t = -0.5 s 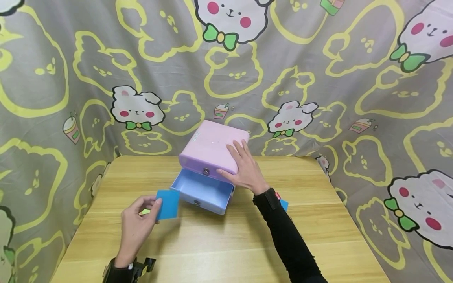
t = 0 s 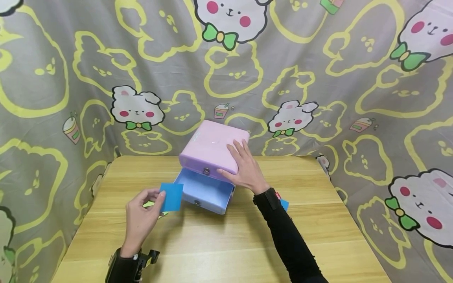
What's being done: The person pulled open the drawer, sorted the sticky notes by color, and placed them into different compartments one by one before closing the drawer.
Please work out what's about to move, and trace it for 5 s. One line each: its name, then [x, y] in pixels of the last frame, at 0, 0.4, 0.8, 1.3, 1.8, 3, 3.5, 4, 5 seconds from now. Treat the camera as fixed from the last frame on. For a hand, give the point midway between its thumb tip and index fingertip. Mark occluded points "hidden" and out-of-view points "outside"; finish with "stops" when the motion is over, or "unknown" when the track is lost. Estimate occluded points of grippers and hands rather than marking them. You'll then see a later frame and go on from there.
blue sticky note pad: [171, 197] [176, 191] [179, 187] [181, 183] [185, 180] [188, 179] [188, 179] [189, 179] [192, 182]
left hand: [163, 194] [168, 187] [172, 183] [173, 178] [176, 174] [179, 172] [179, 172] [180, 171] [185, 174]

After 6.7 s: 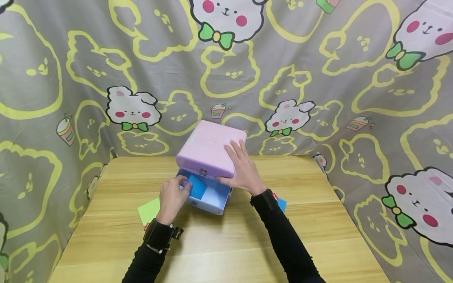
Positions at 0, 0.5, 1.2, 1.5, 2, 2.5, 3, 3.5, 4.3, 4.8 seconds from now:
left hand: [188, 182] [188, 184] [189, 189] [189, 188] [189, 177] [196, 169] [200, 161] [205, 158] stops
right hand: [221, 163] [221, 163] [221, 163] [221, 163] [221, 163] [221, 163] [221, 163] [221, 162] [228, 160] [250, 159]

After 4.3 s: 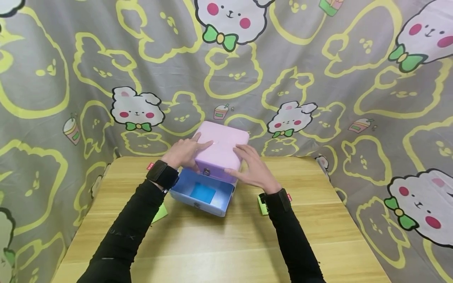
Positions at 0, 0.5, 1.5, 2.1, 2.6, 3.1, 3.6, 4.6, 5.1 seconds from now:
right hand: [230, 160] [252, 160] [287, 180] [282, 201] [281, 210] [282, 214] [283, 215] [291, 205] [297, 201]

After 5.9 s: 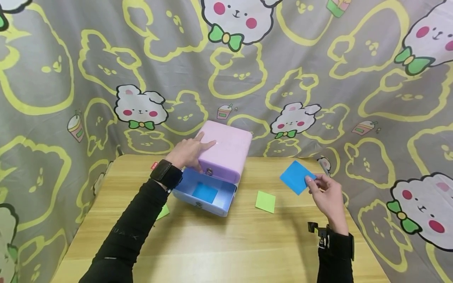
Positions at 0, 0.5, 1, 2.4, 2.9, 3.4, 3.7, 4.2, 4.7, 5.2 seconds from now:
blue sticky note pad: [297, 178] [288, 163] [265, 158] [223, 175] [221, 178] [220, 181] [219, 182] [217, 185] [215, 188] [212, 192]
right hand: [309, 180] [301, 166] [276, 162] [231, 178] [230, 181] [228, 183] [227, 185] [226, 187] [223, 191] [220, 195]

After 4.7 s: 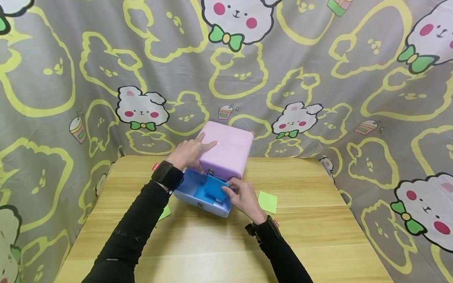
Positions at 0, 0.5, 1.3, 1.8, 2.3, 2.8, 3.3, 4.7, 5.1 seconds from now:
blue sticky note pad: [216, 189] [213, 193] [211, 194] stops
right hand: [224, 191] [221, 195] [219, 196] [219, 195] [218, 196] stops

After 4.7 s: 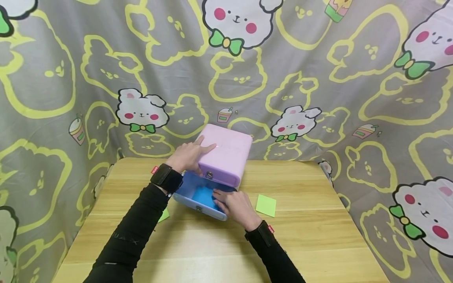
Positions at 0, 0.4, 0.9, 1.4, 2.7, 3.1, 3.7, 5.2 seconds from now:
light blue plastic drawer: [204, 197] [204, 197] [204, 197] [204, 196] [208, 189] [210, 187] stops
right hand: [213, 200] [214, 198] [216, 210] [217, 208] [229, 201] [233, 199] [234, 184] [232, 179]

